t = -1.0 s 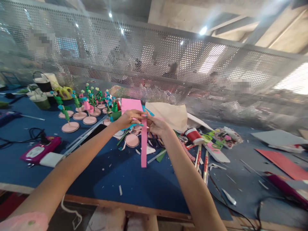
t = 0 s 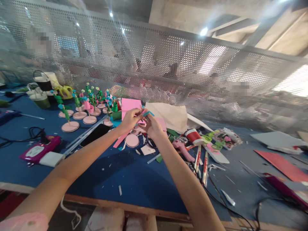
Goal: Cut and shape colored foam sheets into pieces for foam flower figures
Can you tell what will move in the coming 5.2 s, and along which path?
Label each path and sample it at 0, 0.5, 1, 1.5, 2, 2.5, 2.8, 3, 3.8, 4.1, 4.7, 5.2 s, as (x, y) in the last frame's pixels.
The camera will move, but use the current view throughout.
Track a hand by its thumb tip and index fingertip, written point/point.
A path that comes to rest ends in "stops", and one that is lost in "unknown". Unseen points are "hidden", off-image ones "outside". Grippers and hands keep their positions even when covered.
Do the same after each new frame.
pink foam strip: (126, 134) (131, 127) (139, 120) (142, 112) (144, 114) (144, 115) (127, 126) (125, 129) (133, 102) (137, 100) (138, 104) (135, 91)
left hand: (148, 113)/(143, 118) (148, 114)/(141, 119) (145, 113)/(143, 117) (143, 113)/(140, 114) (144, 115)/(143, 116) (146, 116)/(143, 118) (145, 117)/(141, 119) (146, 119)/(141, 119) (139, 109)/(134, 100) (139, 103)/(138, 100) (142, 117)/(135, 98) (146, 118)/(139, 101)
right hand: (145, 112)/(145, 113) (144, 113)/(148, 114) (144, 113)/(146, 113) (143, 114)/(145, 113) (145, 109)/(146, 114) (147, 108)/(147, 112) (147, 111)/(147, 112) (147, 111)/(146, 111) (144, 113)/(146, 115) (141, 116)/(143, 118) (137, 121)/(139, 122) (137, 123)/(139, 122)

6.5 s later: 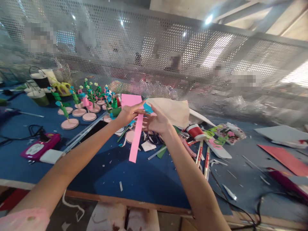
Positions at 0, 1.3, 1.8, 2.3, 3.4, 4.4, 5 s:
pink foam strip: (137, 137) (132, 100) (127, 94) (131, 91) (139, 121) (145, 120) (132, 100)
left hand: (140, 113)/(147, 100) (141, 106)/(139, 109) (136, 106)/(131, 111) unknown
right hand: (151, 106)/(146, 114) (140, 111)/(143, 114) (138, 111)/(140, 115) (136, 112)/(137, 117) (153, 104)/(141, 113) (153, 105)/(153, 108) (139, 111)/(142, 116)

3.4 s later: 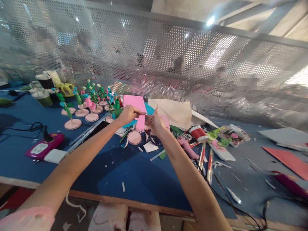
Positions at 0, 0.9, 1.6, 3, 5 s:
pink foam strip: (141, 122) (147, 121) (135, 102) (148, 99) (141, 117)
left hand: (142, 117)/(144, 116) (141, 102)/(145, 108) (144, 110)/(141, 111) (144, 109)/(141, 115) unknown
right hand: (156, 105)/(143, 114) (155, 106)/(156, 109) (142, 112)/(144, 117) (160, 104)/(143, 115) (151, 108)/(147, 109)

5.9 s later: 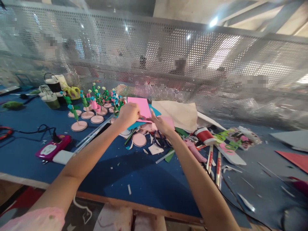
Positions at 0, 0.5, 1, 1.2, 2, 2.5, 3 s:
pink foam strip: (144, 119) (152, 113) (158, 116) (159, 119) (153, 117) stops
left hand: (141, 115)/(138, 116) (149, 118)/(151, 113) (161, 119)/(156, 114) (155, 108)/(156, 121) (148, 106)/(148, 116) (150, 109)/(149, 117) (149, 106)/(154, 123)
right hand: (148, 113)/(145, 122) (162, 105)/(153, 113) (162, 106)/(160, 110) (160, 106)/(159, 109) (154, 111)/(153, 114) (151, 111)/(150, 115) (153, 112)/(154, 114)

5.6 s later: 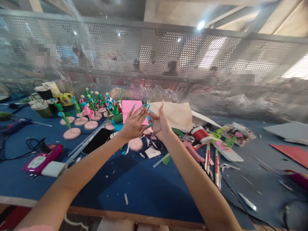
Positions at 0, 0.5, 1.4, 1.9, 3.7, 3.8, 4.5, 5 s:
pink foam strip: (149, 128) (150, 127) (146, 117) (148, 122) hidden hidden hidden hidden
left hand: (149, 126)/(151, 113) (149, 117)/(149, 103) (148, 118)/(146, 112) (151, 128)/(150, 118) (135, 99)/(134, 112) (136, 100)/(134, 112) (132, 101)/(134, 117) (138, 110)/(131, 120)
right hand: (158, 106)/(148, 113) (151, 111)/(152, 110) (153, 106)/(145, 118) (154, 109)/(148, 122) unknown

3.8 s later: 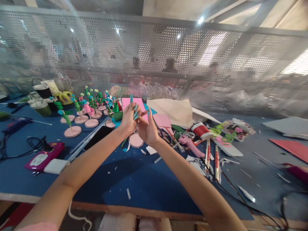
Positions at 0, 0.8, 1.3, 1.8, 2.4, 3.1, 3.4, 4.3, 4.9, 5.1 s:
left hand: (136, 96)/(135, 109) (133, 97)/(134, 114) (139, 107)/(132, 117) (135, 103)/(131, 116) (135, 98)/(133, 115) (145, 102)/(138, 120) (141, 102)/(136, 119) (137, 103)/(131, 116) (139, 105)/(131, 115) (138, 100)/(131, 114)
right hand: (149, 110)/(128, 114) (137, 123)/(129, 122) (133, 136)/(130, 131) unknown

